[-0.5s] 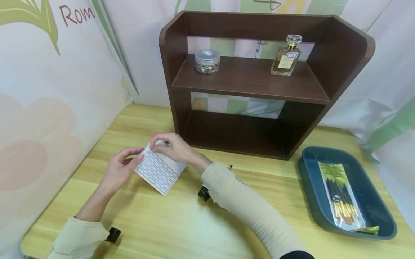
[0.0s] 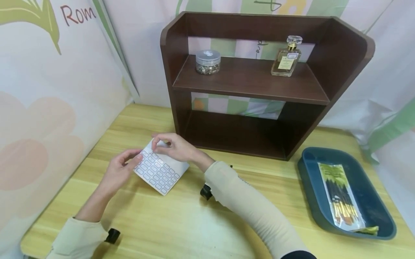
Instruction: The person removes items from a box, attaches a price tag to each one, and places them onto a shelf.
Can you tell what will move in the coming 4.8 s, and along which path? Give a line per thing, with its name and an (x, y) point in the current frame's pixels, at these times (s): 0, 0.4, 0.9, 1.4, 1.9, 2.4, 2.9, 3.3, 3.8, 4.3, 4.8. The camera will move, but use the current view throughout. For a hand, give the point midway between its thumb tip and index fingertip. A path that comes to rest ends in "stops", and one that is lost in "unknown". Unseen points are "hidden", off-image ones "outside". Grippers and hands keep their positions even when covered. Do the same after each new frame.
white sheet of price labels: (161, 168) (158, 166) (152, 168) (148, 172) (143, 172) stops
small price label: hidden (157, 149) (165, 150) (188, 155) (215, 159) (231, 168) (234, 172) stops
left hand: (151, 153) (150, 153) (144, 154) (140, 160) (137, 167) (152, 161) (211, 174) (235, 181) (238, 183) (238, 187) (238, 187)
right hand: (164, 151) (167, 149) (176, 149) (198, 154) (225, 160) (241, 167) (244, 173) (243, 173) (242, 172) (240, 172) (239, 168)

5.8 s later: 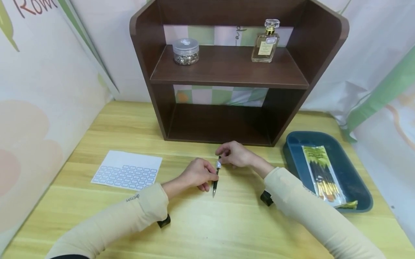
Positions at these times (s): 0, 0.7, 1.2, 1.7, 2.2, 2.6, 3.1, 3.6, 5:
black pen: (217, 176) (217, 177) (216, 177) (214, 177) (206, 171) (197, 159) (195, 146) (195, 133) (192, 121)
small price label: (219, 164) (218, 164) (216, 164) (215, 162) (206, 153) (197, 143) (195, 130) (195, 120) (191, 113)
left hand: (225, 177) (225, 177) (225, 178) (224, 176) (215, 169) (206, 156) (203, 142) (204, 130) (199, 121)
right hand: (227, 158) (227, 159) (225, 157) (226, 155) (257, 137) (306, 108) (360, 60) (358, 24) (353, 23)

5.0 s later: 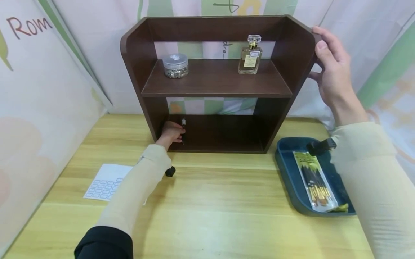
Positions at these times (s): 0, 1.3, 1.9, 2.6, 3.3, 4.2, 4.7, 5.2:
pack of paintbrushes: (314, 181) (314, 181) (314, 181) (314, 181) (314, 181) (319, 181) (320, 180) (323, 180)
left hand: (192, 130) (191, 129) (203, 132) (250, 152) (309, 162) (325, 162) (319, 162) (322, 167)
right hand: (324, 37) (324, 35) (328, 52) (344, 136) (344, 160) stops

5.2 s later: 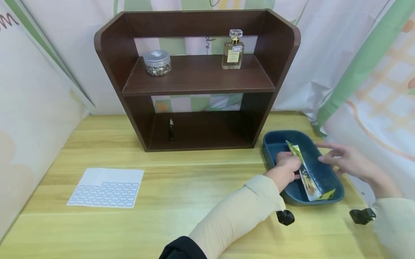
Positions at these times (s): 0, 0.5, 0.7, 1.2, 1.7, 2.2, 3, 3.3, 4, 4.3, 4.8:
pack of paintbrushes: (304, 172) (306, 171) (306, 171) (307, 171) (306, 169) (302, 168) (258, 170) (237, 178) (204, 188) (200, 190) (195, 192)
left hand: (306, 159) (309, 159) (309, 159) (309, 158) (308, 157) (304, 151) (264, 154) (244, 162) (213, 171) (204, 173) (194, 177)

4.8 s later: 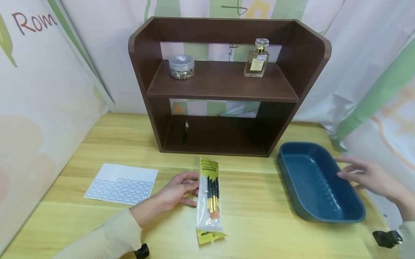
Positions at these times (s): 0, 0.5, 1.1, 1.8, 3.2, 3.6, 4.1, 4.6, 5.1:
white sheet of price labels: (122, 183) (122, 183) (122, 183) (122, 184) (122, 179) (132, 182) (129, 177) (127, 171) (126, 172)
left hand: (208, 181) (185, 182) (120, 172) (124, 180) (117, 166) (128, 168) (133, 165) (128, 166) (129, 165)
right hand: (345, 166) (320, 152) (238, 159) (168, 161) (130, 158) (129, 159) (129, 154) (134, 152) (132, 159)

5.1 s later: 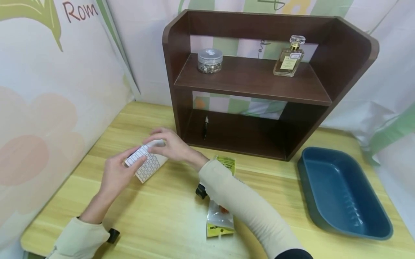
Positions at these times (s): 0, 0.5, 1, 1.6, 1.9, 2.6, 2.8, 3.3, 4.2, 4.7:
white sheet of price labels: (148, 159) (148, 159) (147, 160) (146, 161) (147, 161) (146, 159) (144, 157) (137, 160) (137, 170) (137, 170)
small price label: hidden hidden hidden hidden hidden (149, 149) (152, 149) (170, 162) (212, 171) (226, 177)
left hand: (151, 153) (152, 153) (152, 154) (150, 154) (149, 157) (146, 154) (144, 153) (134, 154) (136, 168) (154, 167)
right hand: (155, 147) (154, 147) (154, 149) (154, 149) (155, 149) (159, 149) (162, 149) (180, 159) (223, 170) (236, 177)

